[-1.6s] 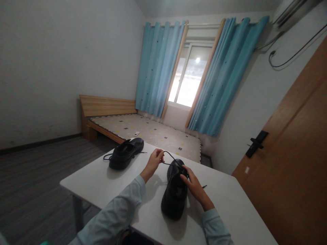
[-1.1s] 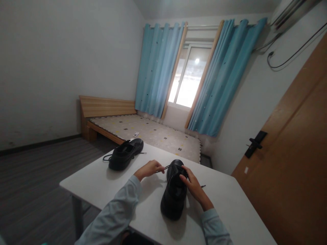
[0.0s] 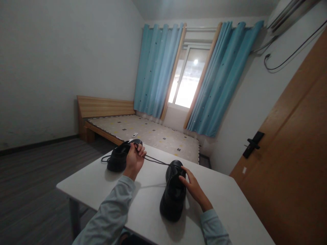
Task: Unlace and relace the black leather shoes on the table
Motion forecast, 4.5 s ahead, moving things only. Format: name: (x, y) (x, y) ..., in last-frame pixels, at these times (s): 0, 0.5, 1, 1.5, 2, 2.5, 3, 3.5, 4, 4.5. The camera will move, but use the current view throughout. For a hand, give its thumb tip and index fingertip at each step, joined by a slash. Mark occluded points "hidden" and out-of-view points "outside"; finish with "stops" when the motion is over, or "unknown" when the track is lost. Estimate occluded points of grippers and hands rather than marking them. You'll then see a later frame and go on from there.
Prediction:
black shoelace: (146, 156) (133, 155) (130, 163) (157, 182) (161, 178) (168, 173) (155, 159) (147, 155) (146, 160) (140, 161)
left hand: (134, 141)/(136, 148) (112, 145)/(118, 147) (126, 145)/(128, 144) (174, 165)/(177, 166) (176, 168)/(180, 162) (175, 177)/(177, 170) (159, 156)/(159, 156) (145, 157)/(147, 158) (146, 163)/(146, 161) (183, 178)/(184, 176)
right hand: (180, 177)/(181, 167) (180, 176)/(181, 167) (180, 176)/(181, 167) (179, 175)/(180, 164) (173, 178)/(172, 172) (181, 172)/(180, 174) (181, 173)/(180, 172) (182, 174)/(181, 172) stops

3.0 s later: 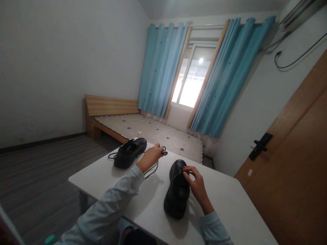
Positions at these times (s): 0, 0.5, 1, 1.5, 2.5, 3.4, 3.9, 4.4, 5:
black leather shoe: (177, 191) (177, 191) (177, 191) (177, 193) (177, 196) (177, 196) (179, 198) (179, 196) (178, 193)
black shoelace: (159, 157) (151, 154) (150, 158) (146, 159) stops
left hand: (163, 155)/(163, 154) (150, 155)/(151, 156) (150, 161)/(150, 159) (186, 177)/(188, 175) unknown

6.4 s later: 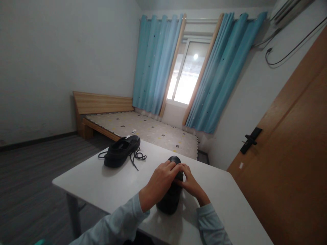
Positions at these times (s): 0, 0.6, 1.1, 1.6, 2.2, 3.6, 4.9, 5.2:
dark gray insole: hidden (177, 172) (175, 171) (171, 179) (173, 170) (171, 170) (140, 158) (138, 160)
left hand: (177, 174)/(180, 172) (175, 163)/(178, 165) (166, 158)/(170, 160) (162, 184)/(171, 188) (159, 196)/(165, 191) (171, 165)/(170, 161) (139, 154)/(142, 150) (147, 161)/(146, 156)
right hand: (174, 180)/(174, 170) (174, 179)/(175, 169) (177, 177)/(178, 176) (186, 171)/(186, 171) (188, 168)/(187, 157) (179, 169)/(183, 158) (176, 176)/(175, 166) (176, 176)/(174, 166)

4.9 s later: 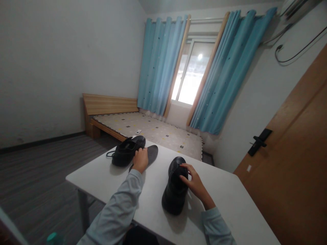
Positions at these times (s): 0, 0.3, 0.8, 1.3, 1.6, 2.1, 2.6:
left hand: (145, 154)/(148, 150) (153, 161)/(152, 156) (154, 158)/(153, 154) (175, 163)/(177, 156) (181, 177)/(184, 168) (182, 178)/(184, 176) (183, 210)/(182, 193)
right hand: (181, 176)/(180, 167) (181, 176)/(180, 167) (181, 176)/(180, 167) (181, 174)/(180, 166) (186, 168)/(182, 165) stops

